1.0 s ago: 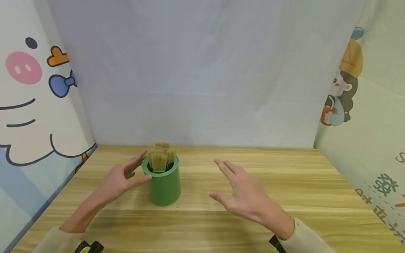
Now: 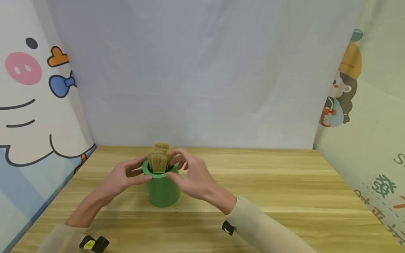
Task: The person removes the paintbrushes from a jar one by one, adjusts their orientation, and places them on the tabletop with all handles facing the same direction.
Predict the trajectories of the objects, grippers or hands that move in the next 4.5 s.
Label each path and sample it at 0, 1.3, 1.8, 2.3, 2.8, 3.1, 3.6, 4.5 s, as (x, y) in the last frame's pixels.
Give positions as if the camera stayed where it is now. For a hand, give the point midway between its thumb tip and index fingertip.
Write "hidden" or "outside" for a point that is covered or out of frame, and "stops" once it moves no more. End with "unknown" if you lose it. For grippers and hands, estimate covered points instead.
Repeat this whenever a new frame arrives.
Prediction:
yellow-handled paintbrush: hidden (161, 161) (165, 158) (175, 136) (198, 143) (204, 158) (203, 175) (203, 184)
right hand: (167, 163) (162, 155) (166, 141) (179, 117) (200, 122) (205, 137) (203, 155) (202, 166)

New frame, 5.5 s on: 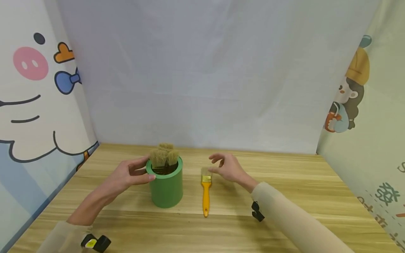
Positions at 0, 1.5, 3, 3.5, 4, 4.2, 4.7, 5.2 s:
narrow yellow-handled paintbrush: (172, 158) (172, 159) (178, 148) (189, 140) (206, 157) (213, 168) (222, 182) (223, 186)
right hand: (206, 162) (171, 156) (179, 133) (189, 121) (204, 137) (210, 147) (218, 161) (219, 166)

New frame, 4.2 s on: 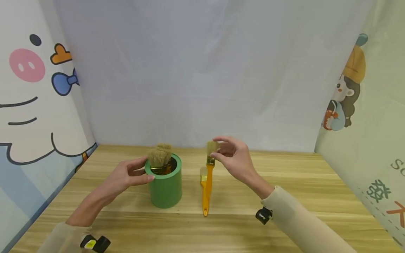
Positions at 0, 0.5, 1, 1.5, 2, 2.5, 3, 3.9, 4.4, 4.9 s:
narrow yellow-handled paintbrush: (210, 168) (222, 182) (222, 185) stops
right hand: (208, 147) (217, 161) (218, 166) (218, 168) (218, 168) (219, 166) (210, 163) (174, 168) (163, 163) (159, 162)

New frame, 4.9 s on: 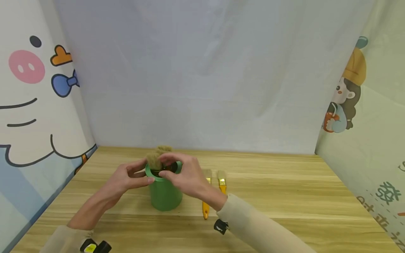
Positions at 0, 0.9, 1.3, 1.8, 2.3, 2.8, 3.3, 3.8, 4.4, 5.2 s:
yellow-handled paintbrush: (156, 167) (155, 165) (158, 168) (170, 156) (186, 142) (204, 155) (213, 171) (227, 178) (239, 186) (238, 188)
right hand: (159, 164) (151, 161) (155, 156) (168, 140) (187, 122) (204, 134) (211, 148) (224, 156) (234, 162) (232, 169)

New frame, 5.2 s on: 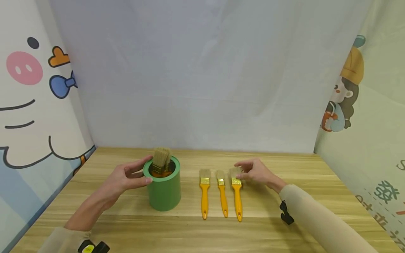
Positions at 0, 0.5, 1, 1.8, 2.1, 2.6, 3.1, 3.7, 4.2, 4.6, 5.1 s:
right hand: (231, 169) (231, 170) (231, 170) (225, 161) (210, 164) (181, 170) (163, 165) (153, 163) (154, 161) (156, 160) (160, 152)

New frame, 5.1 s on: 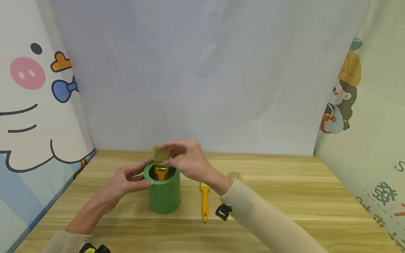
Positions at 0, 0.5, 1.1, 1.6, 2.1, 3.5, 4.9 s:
yellow-handled paintbrush: (161, 169) (169, 154) (191, 144) (214, 158) (241, 172) (253, 192) (251, 191)
right hand: (161, 155) (170, 137) (194, 126) (214, 138) (237, 153) (245, 175) (244, 173)

